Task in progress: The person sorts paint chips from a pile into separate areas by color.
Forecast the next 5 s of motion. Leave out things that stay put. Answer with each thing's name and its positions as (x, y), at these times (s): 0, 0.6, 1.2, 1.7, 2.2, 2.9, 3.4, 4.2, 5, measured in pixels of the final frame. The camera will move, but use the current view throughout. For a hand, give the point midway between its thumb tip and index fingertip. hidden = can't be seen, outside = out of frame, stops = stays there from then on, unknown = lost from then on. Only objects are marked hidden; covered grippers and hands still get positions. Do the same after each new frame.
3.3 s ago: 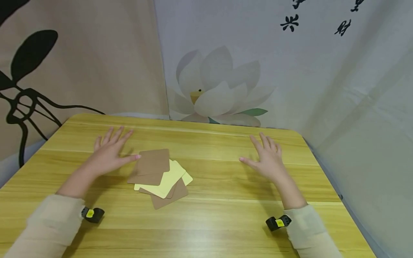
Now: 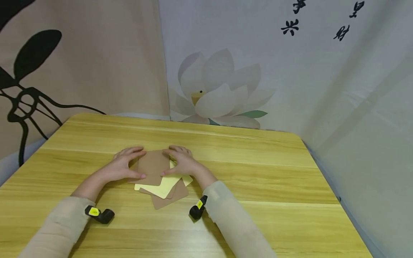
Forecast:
brown paint chip: (154, 162) (154, 163) (154, 163) (157, 164) (168, 166) (188, 169) (205, 169) (222, 166) (225, 165)
left hand: (143, 163) (143, 163) (145, 165) (149, 166) (160, 168) (180, 170) (197, 170) (214, 166) (216, 166)

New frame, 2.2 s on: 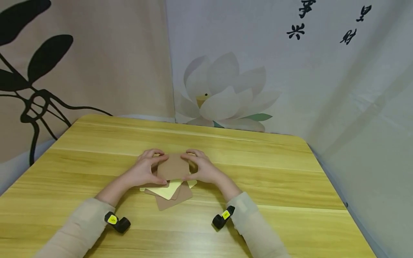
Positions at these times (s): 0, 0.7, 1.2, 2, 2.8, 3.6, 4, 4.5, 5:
brown paint chip: (173, 167) (193, 170) (210, 171) (227, 168) (230, 168) stops
left hand: (165, 169) (185, 171) (201, 172) (218, 168) (221, 168) (221, 167) (217, 167) (197, 167) (177, 167)
right hand: (177, 167) (197, 171) (214, 172) (229, 169) (231, 169) (231, 166) (228, 165) (218, 168) (202, 169)

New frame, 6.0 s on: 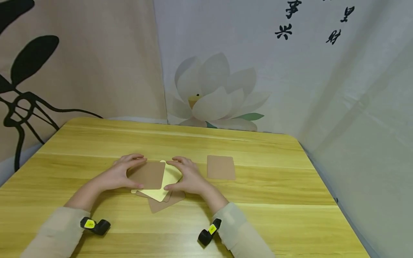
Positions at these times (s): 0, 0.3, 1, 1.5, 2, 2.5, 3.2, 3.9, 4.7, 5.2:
brown paint chip: (148, 175) (148, 175) (147, 175) (147, 175) (154, 178) (173, 180) (198, 179) (215, 171) (222, 168) (222, 169)
left hand: (143, 172) (139, 175) (139, 176) (140, 177) (150, 178) (168, 180) (192, 178) (209, 170) (214, 167) (214, 168)
right hand: (162, 175) (157, 175) (154, 176) (153, 177) (163, 179) (182, 181) (205, 179) (222, 173) (227, 168) (226, 169)

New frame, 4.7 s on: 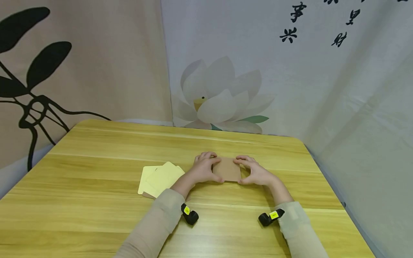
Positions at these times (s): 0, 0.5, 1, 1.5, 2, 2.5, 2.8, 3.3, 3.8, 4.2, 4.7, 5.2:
left hand: (219, 169) (219, 170) (220, 169) (217, 169) (207, 170) (189, 169) (179, 171) (165, 172) (157, 173) (157, 174) (158, 175) (160, 177)
right hand: (231, 170) (231, 171) (231, 170) (228, 168) (222, 169) (213, 171) (207, 172) (194, 175) (183, 178) (174, 181) (170, 182) (169, 183)

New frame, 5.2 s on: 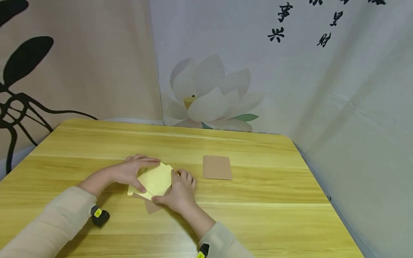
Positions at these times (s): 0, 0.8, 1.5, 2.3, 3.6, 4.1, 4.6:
yellow paint chip: (156, 181) (155, 180) (171, 178) (197, 177) (219, 197) stops
left hand: (150, 177) (152, 178) (167, 176) (192, 178) (213, 199) (212, 199) (201, 194)
right hand: (159, 183) (160, 183) (176, 180) (202, 181) (223, 199) (223, 200) (217, 191)

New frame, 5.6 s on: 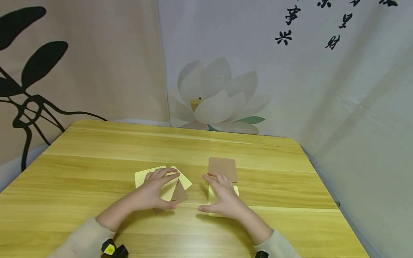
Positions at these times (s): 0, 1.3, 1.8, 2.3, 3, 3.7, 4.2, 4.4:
yellow paint chip: (165, 188) (165, 188) (157, 185) (157, 185) (167, 187) (191, 190) (207, 196) (213, 198)
left hand: (175, 189) (149, 183) (149, 184) (150, 185) (159, 187) (182, 191) (198, 197) (204, 199)
right hand: (197, 190) (166, 186) (164, 187) (164, 187) (174, 188) (197, 193) (213, 199) (219, 201)

